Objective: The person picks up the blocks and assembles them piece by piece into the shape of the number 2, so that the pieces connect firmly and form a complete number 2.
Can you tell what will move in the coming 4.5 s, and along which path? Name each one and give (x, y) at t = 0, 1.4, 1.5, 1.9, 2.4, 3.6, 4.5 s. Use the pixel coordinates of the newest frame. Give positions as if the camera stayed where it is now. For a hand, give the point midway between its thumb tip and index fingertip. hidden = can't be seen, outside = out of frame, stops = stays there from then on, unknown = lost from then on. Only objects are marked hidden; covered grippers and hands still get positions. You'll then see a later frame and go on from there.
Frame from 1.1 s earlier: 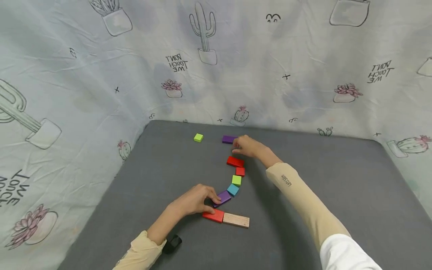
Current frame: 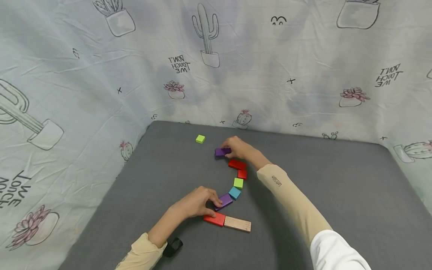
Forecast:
dark purple rectangular block: (222, 152) (217, 165) (217, 165) (218, 165) (218, 165) (218, 165) hidden
lime green square block: (200, 139) (200, 139) (200, 139) (200, 139) hidden (204, 156) (208, 170)
right hand: (221, 152) (215, 164) (214, 160) (203, 139) (198, 144) (201, 158) (205, 172)

